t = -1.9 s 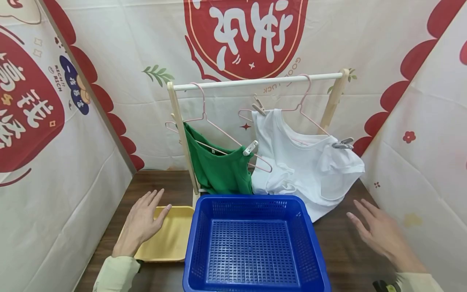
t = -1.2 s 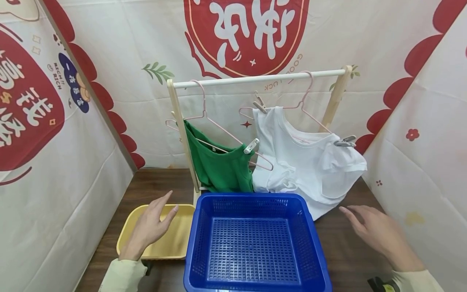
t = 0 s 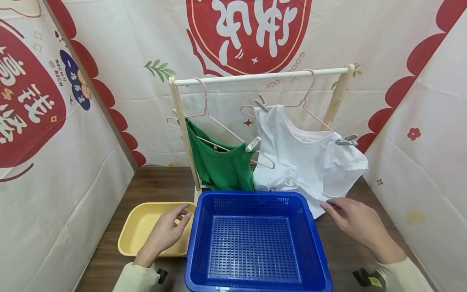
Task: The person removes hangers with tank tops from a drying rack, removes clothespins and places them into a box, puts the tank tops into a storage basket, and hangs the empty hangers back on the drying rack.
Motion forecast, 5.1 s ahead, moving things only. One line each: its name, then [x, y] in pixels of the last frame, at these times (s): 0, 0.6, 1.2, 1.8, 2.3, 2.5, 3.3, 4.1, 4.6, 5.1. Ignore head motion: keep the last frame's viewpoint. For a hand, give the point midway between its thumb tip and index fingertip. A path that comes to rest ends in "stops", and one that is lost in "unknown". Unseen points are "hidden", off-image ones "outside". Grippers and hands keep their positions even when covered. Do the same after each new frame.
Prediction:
left hand: [198, 210] [204, 211] [207, 213] stops
right hand: [331, 205] [322, 202] [316, 196] [312, 190] [308, 187] [308, 185] [289, 168] [267, 155] [258, 155] [251, 152]

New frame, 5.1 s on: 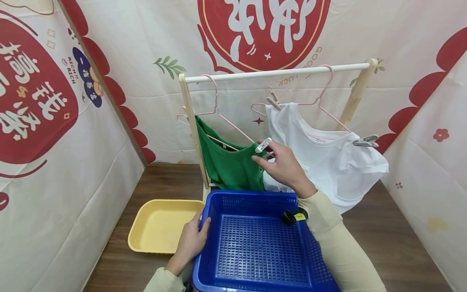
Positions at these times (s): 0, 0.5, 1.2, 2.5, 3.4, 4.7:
green tank top: [231, 167] [231, 168] [232, 168] [233, 165] [239, 167] [251, 169]
pink wire hanger: [218, 114] [218, 114] [218, 115] [226, 105] [237, 104] [257, 106]
beige clothespin: [186, 111] [186, 110] [185, 112] [194, 98] [201, 100] [213, 100]
white clothespin: [263, 145] [261, 148] [263, 148] [275, 146] [290, 149] [310, 157]
right hand: [262, 152] [259, 154] [260, 156] [270, 151] [284, 155] [307, 161]

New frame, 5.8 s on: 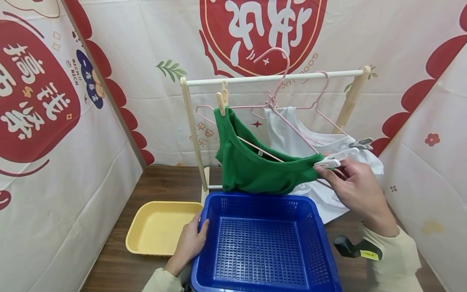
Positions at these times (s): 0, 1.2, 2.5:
green tank top: [259, 172] [265, 176] [271, 184]
pink wire hanger: [271, 108] [285, 110] [302, 109]
white clothespin: [333, 161] [354, 166] [382, 172]
right hand: [325, 165] [342, 172] [367, 181]

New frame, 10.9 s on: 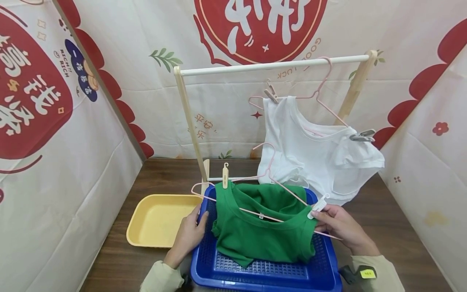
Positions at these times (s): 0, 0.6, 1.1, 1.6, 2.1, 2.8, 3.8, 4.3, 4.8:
beige clothespin: [225, 177] [224, 178] [224, 178] [225, 178] [225, 178] [224, 181] [222, 186] stops
left hand: [214, 207] [213, 207] [213, 207] [207, 207] [206, 198] [216, 186] [230, 180] stops

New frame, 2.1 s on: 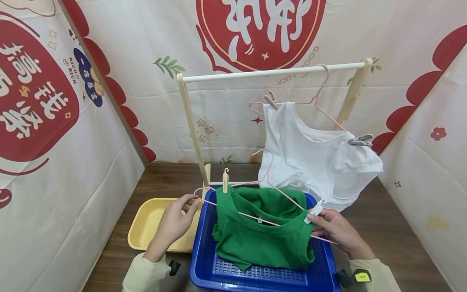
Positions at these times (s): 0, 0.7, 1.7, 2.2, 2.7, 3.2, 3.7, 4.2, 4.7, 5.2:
beige clothespin: [225, 182] [224, 184] [223, 189] [221, 191] [221, 190] [220, 191] [220, 191] [220, 194] stops
left hand: [207, 201] [216, 189] [231, 184] [231, 179] [231, 181] [230, 186] [230, 189] [230, 192] stops

